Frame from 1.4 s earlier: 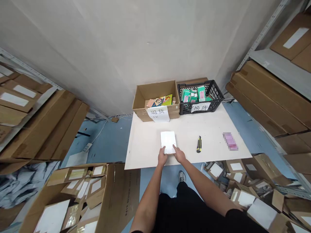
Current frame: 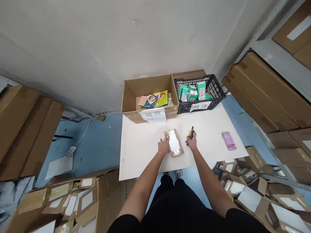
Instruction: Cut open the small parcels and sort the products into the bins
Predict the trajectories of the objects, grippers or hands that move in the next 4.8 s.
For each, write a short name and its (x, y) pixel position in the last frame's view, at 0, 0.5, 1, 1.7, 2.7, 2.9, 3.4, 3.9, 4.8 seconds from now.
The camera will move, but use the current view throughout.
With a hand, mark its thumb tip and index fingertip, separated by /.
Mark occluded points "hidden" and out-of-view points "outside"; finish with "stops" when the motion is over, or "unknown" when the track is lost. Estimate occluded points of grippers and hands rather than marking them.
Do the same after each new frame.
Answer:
small taped cardboard parcel: (174, 142) (173, 142) (173, 142) (172, 141) (176, 143) (176, 145) (178, 143) (178, 143) (182, 142)
black and yellow utility knife: (191, 135) (174, 136) (174, 138) (179, 151) (190, 133) (192, 137) (198, 146) (198, 150) (190, 130)
left hand: (171, 153)/(170, 136) (173, 153)/(172, 137) (172, 153)/(172, 136) (172, 153)/(171, 135) (183, 152)/(172, 144) (181, 152)/(172, 145) (183, 149)/(181, 139) (183, 148)/(181, 139) (176, 148)/(178, 139)
right hand: (188, 136)/(193, 131) (174, 140)/(173, 132) (175, 142)/(174, 134) (173, 154)/(175, 145) (184, 142)/(190, 131) (190, 138)/(192, 135) (194, 141)/(196, 146) (192, 143)/(195, 149) (185, 131)/(189, 131)

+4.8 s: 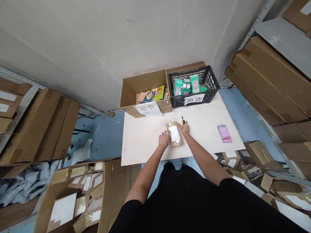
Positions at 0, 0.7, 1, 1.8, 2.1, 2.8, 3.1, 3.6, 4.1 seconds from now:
small taped cardboard parcel: (174, 134) (171, 135) (172, 135) (174, 135) (169, 133) (149, 132) (138, 135) (144, 135) (146, 134)
black and yellow utility knife: (183, 123) (189, 134) (189, 138) (185, 137) (179, 127) (156, 135) (144, 137) (142, 128) (143, 130)
left hand: (168, 140)/(170, 131) (175, 141)/(172, 135) (176, 141)/(173, 135) (169, 136)/(166, 130) (173, 145)/(168, 136) (150, 148)/(147, 136) (136, 146)/(135, 136) (144, 144)/(142, 132) (147, 144)/(144, 132)
right hand: (177, 124)/(182, 124) (187, 127)/(186, 132) (186, 132)/(187, 138) (179, 135)/(184, 136) (176, 124)/(177, 126) (154, 129)/(155, 131) (141, 132)/(141, 133) (141, 130)/(141, 125) (141, 133)/(141, 128)

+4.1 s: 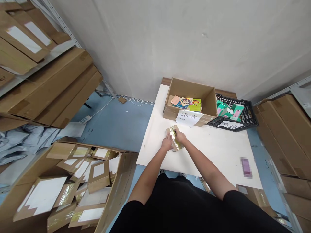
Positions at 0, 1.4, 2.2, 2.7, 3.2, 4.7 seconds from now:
small taped cardboard parcel: (174, 138) (203, 147) (202, 148) (205, 148) (205, 151) (205, 151)
black and yellow utility knife: (175, 134) (223, 167) (219, 165) (214, 156) hidden (219, 164)
left hand: (174, 149)/(173, 135) (208, 157)/(201, 144) (208, 156)/(201, 145) (202, 148)/(198, 141) (203, 157)/(209, 151) (203, 152)/(200, 144)
right hand: (174, 136)/(174, 131) (224, 162)/(222, 160) (218, 160)/(218, 163) (210, 151)/(214, 154) unknown

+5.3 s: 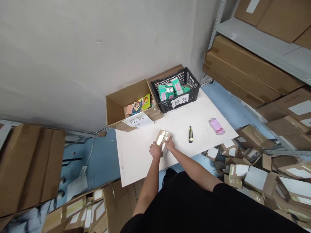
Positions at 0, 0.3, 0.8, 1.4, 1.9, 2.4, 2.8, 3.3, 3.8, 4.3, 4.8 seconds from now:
small taped cardboard parcel: (163, 141) (158, 143) (154, 143) (153, 147) (151, 151) (151, 150) (151, 151) (151, 152) (151, 151) (145, 151) (133, 153)
green and pink product box: hidden hidden hidden hidden hidden hidden (153, 146) (153, 153) (151, 151) (138, 152) (152, 142)
mint green bottle: hidden hidden hidden hidden hidden hidden hidden hidden hidden (144, 144) (158, 138)
white packing wrap: hidden (156, 143) (156, 142) (157, 146) (154, 152) (154, 152) (152, 154) (152, 156) (153, 157) (148, 156) (135, 153)
left hand: (160, 143)/(154, 144) (151, 144)/(152, 149) (150, 147)/(146, 140) (156, 159)/(157, 155) (151, 164)/(153, 163) (152, 164)/(154, 163) (152, 164)/(153, 163) (151, 164)/(153, 162) (151, 163)/(153, 163) (147, 162)/(148, 161) (135, 166)/(136, 165)
right hand: (164, 141)/(166, 138) (158, 139)/(160, 134) (160, 144)/(161, 136) (160, 144)/(158, 143) (156, 142)/(152, 136) (156, 148)/(153, 141) (155, 147)/(154, 140) (157, 153)/(154, 146) (153, 156)/(152, 146) (144, 152)/(140, 141) (157, 144)/(154, 134)

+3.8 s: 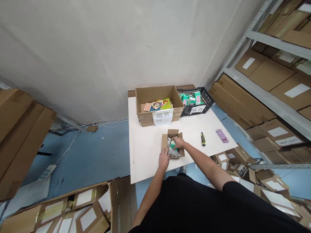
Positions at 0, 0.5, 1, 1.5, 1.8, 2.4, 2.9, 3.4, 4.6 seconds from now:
small taped cardboard parcel: (173, 145) (167, 144) (156, 143) stops
green and pink product box: (173, 145) (170, 139) (181, 134) (180, 138) (180, 140) (180, 141) stops
mint green bottle: hidden (174, 134) (185, 131) (182, 136) (180, 139) (180, 140) (193, 121) (190, 120) (208, 111)
white packing wrap: (173, 151) (168, 149) (157, 145) (156, 143) (155, 146) stops
left hand: (169, 158)/(170, 158) (165, 157)/(165, 155) (154, 158)/(155, 157) (155, 151)/(156, 145) (180, 146)/(181, 134) (182, 147)/(178, 138) (183, 145)/(175, 135) (181, 114)/(176, 113) (215, 106)/(204, 100)
right hand: (174, 150)/(172, 141) (174, 141)/(171, 130) (184, 137)/(181, 128) unknown

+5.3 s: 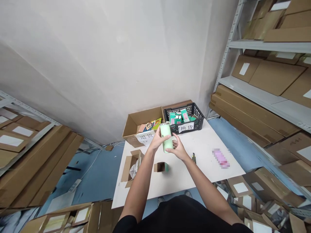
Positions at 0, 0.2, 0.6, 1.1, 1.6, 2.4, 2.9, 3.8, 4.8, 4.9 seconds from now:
small taped cardboard parcel: (132, 168) (132, 168) (132, 168) (132, 168) (132, 168) (132, 168) (132, 168) (132, 168) (148, 165) (153, 162)
green and pink product box: (162, 167) (162, 167) (162, 167) (162, 167) (162, 167) (161, 167) (173, 138) (178, 120) (187, 112) (187, 112)
mint green bottle: (167, 137) (166, 138) (167, 140) (164, 145) (158, 160) (161, 165) (171, 134) hidden hidden hidden
white packing wrap: (134, 170) (134, 170) (134, 170) (134, 170) (134, 170) (134, 170) (134, 170) (134, 170) (146, 167) (150, 164)
left hand: (170, 135)/(165, 126) (169, 134)/(164, 126) (168, 138)/(163, 129) (166, 140)/(160, 133) (158, 160)/(154, 152) (158, 172)/(158, 163) (169, 139)/(168, 136) (168, 126)/(166, 120) (146, 180)/(147, 178) (151, 179)/(151, 177)
right hand: (167, 149)/(172, 133) (168, 150)/(171, 134) (166, 151)/(171, 135) (164, 156)/(169, 140) (163, 168)/(164, 160) (162, 169)/(165, 163) (170, 139)/(173, 135) (176, 124)/(178, 118) (155, 181)/(153, 175) (158, 180)/(157, 173)

